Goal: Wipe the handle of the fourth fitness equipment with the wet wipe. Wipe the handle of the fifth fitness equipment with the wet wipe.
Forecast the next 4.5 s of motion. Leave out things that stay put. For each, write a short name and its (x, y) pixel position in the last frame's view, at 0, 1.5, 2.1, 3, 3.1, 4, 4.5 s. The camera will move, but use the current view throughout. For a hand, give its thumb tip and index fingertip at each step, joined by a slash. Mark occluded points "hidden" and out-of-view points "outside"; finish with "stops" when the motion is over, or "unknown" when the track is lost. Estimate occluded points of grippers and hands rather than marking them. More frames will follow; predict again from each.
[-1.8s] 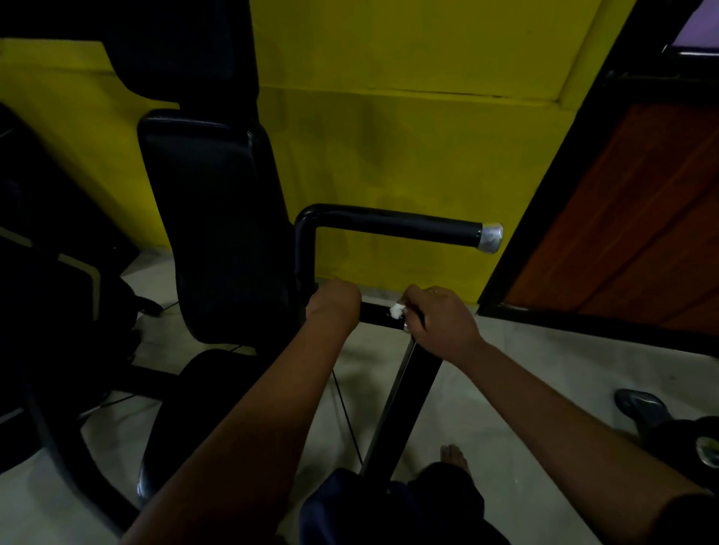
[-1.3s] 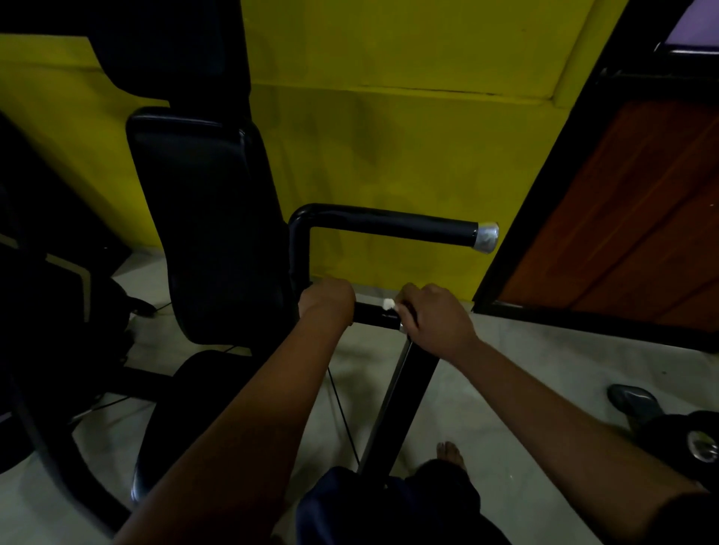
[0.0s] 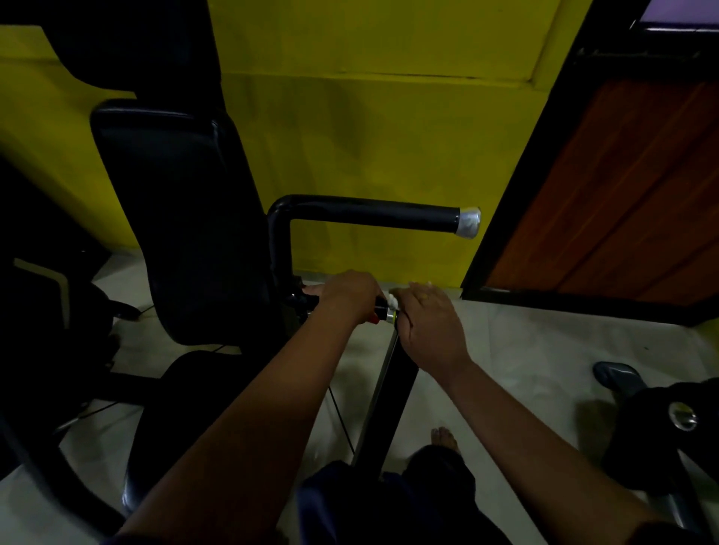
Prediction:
white wet wipe: (392, 300) (451, 313) (416, 317) (414, 306) (409, 316) hidden hidden
left hand: (376, 317)/(380, 304) (372, 326)/(362, 307) (371, 326)/(362, 306) (388, 343)/(376, 303) (397, 348)/(384, 315) unknown
right hand: (406, 306)/(402, 293) (450, 323)/(446, 312) (428, 321)/(422, 302) (419, 324)/(411, 311) (415, 335)/(401, 321) unknown

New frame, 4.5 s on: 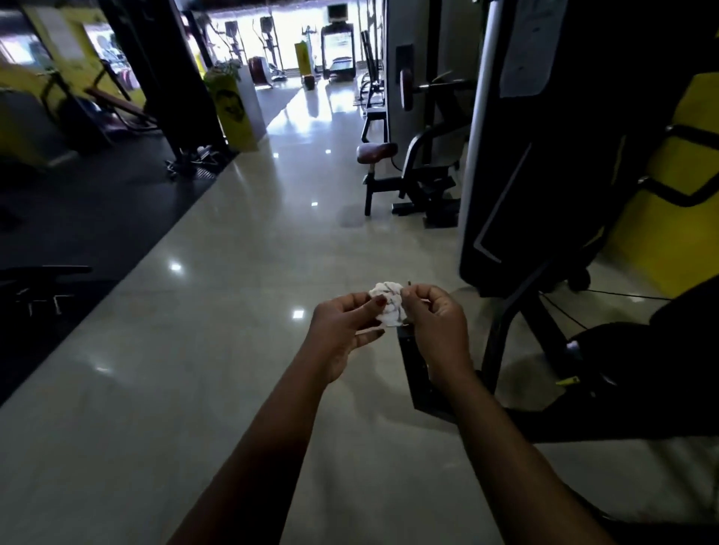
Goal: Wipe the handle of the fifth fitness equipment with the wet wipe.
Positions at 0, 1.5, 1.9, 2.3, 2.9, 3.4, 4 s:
white wet wipe: (389, 303) (386, 145) (441, 149) (519, 141) (601, 145) (619, 157) (638, 170)
left hand: (381, 298)/(387, 299) (383, 140)/(388, 139) (445, 143)/(446, 146) (517, 141)/(515, 146) (600, 146)/(604, 144) (621, 165)/(627, 171) (618, 173)/(622, 180)
right hand: (404, 290)/(399, 297) (396, 142)/(393, 140) (452, 144)/(451, 141) (522, 141)/(523, 132) (599, 147)/(612, 138) (630, 173)/(645, 163) (632, 178)/(639, 170)

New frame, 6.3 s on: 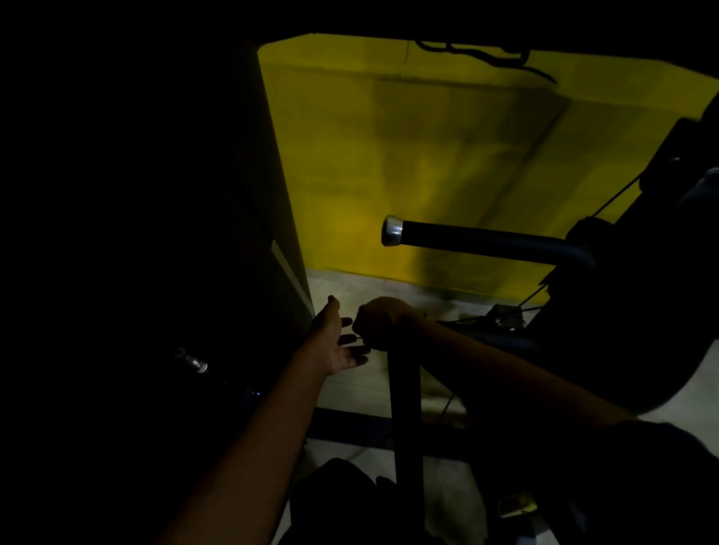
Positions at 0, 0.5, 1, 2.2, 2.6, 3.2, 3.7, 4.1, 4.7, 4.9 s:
white wet wipe: hidden hidden hidden (439, 323) (439, 321) (439, 319) (436, 347) (431, 346) (445, 350) (461, 325)
left hand: (335, 301)/(357, 324) (339, 305)/(362, 326) (358, 299)/(374, 316) (395, 326)/(407, 298) (410, 338)/(411, 315) (414, 335)/(415, 315) (419, 345)/(417, 314) (418, 346)/(419, 310) (421, 345)/(430, 311) (421, 344)/(431, 310)

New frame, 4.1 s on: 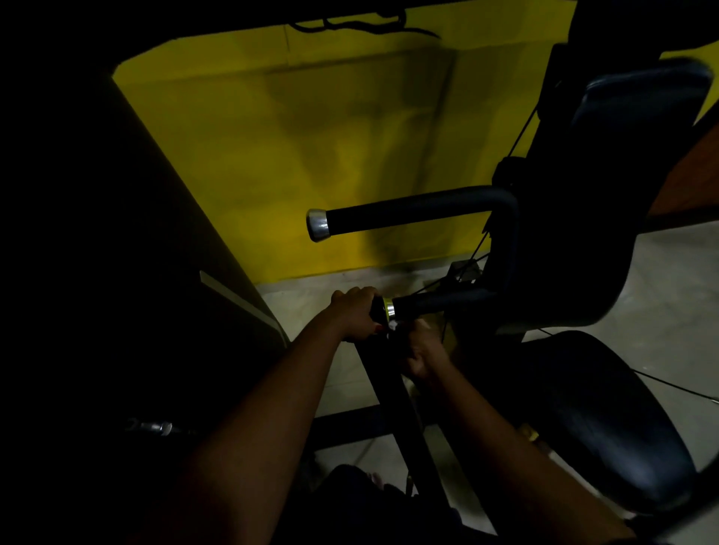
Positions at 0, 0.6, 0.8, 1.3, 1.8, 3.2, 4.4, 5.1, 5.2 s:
white wet wipe: (395, 325) (408, 325) (415, 296) (410, 293) hidden (435, 289) (452, 308) (449, 316) (451, 315)
right hand: (395, 330)/(393, 326) (413, 323)/(415, 321) (407, 318)/(399, 295) (407, 316)/(399, 301) (441, 306)/(435, 297) (435, 321)/(425, 295) (455, 306)/(460, 302) (440, 317)/(441, 311) (438, 318)/(438, 311)

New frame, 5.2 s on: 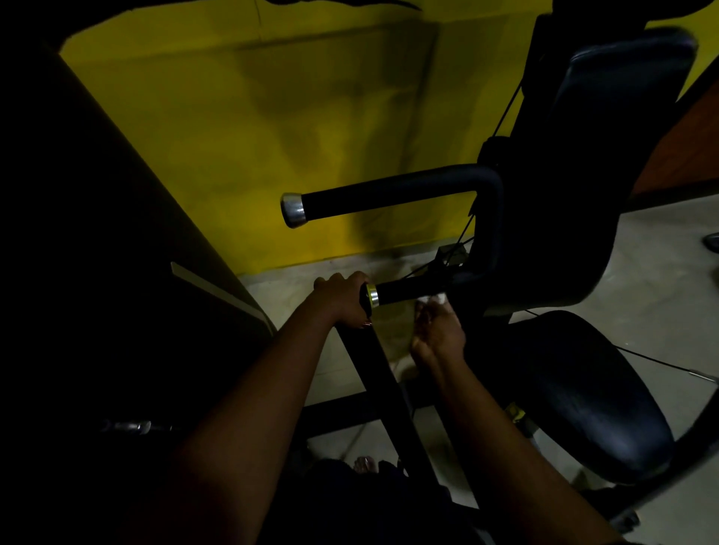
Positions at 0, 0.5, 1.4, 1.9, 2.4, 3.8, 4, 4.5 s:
white wet wipe: (436, 299) (383, 278) (423, 298) (436, 299) (413, 297) (464, 269) (449, 268) hidden
left hand: (369, 322)/(367, 281) (370, 325)/(363, 276) (386, 306)/(363, 265) (386, 301)/(383, 276) (386, 300)/(386, 274) (388, 306)/(384, 284) stops
right hand: (423, 302)/(423, 295) (394, 301)/(390, 294) (416, 305)/(423, 298) (432, 301)/(433, 300) (413, 298)/(420, 298) (453, 282)/(460, 264) (441, 297)/(442, 273) (426, 290)/(421, 281)

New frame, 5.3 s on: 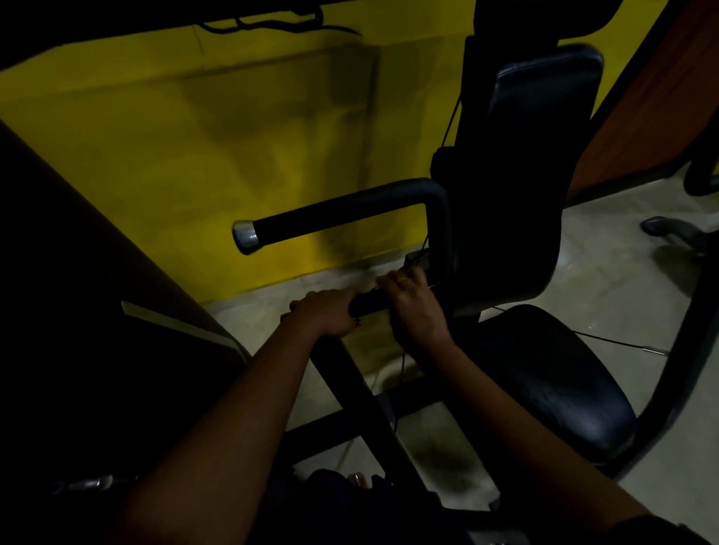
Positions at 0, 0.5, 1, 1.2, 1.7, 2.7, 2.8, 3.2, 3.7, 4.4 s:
white wet wipe: hidden (426, 285) (431, 295) (418, 291) (383, 282) (448, 274) (438, 284) (431, 272) (440, 261) (453, 245)
left hand: (364, 321)/(357, 299) (370, 300)/(371, 288) (370, 301)/(371, 285) (372, 301)/(370, 283) (371, 302)/(364, 269) (399, 291)/(405, 269) (400, 290)/(407, 269) (395, 290)/(404, 270) (385, 298)/(394, 276) (389, 289)/(400, 274)
right hand: (404, 296)/(394, 282) (423, 298)/(427, 290) (418, 293)/(419, 285) (391, 303)/(390, 286) (392, 290)/(389, 280) (446, 278)/(452, 271) (437, 286)/(443, 279) (422, 289)/(426, 272) (412, 285)/(418, 288) (434, 284)/(438, 256)

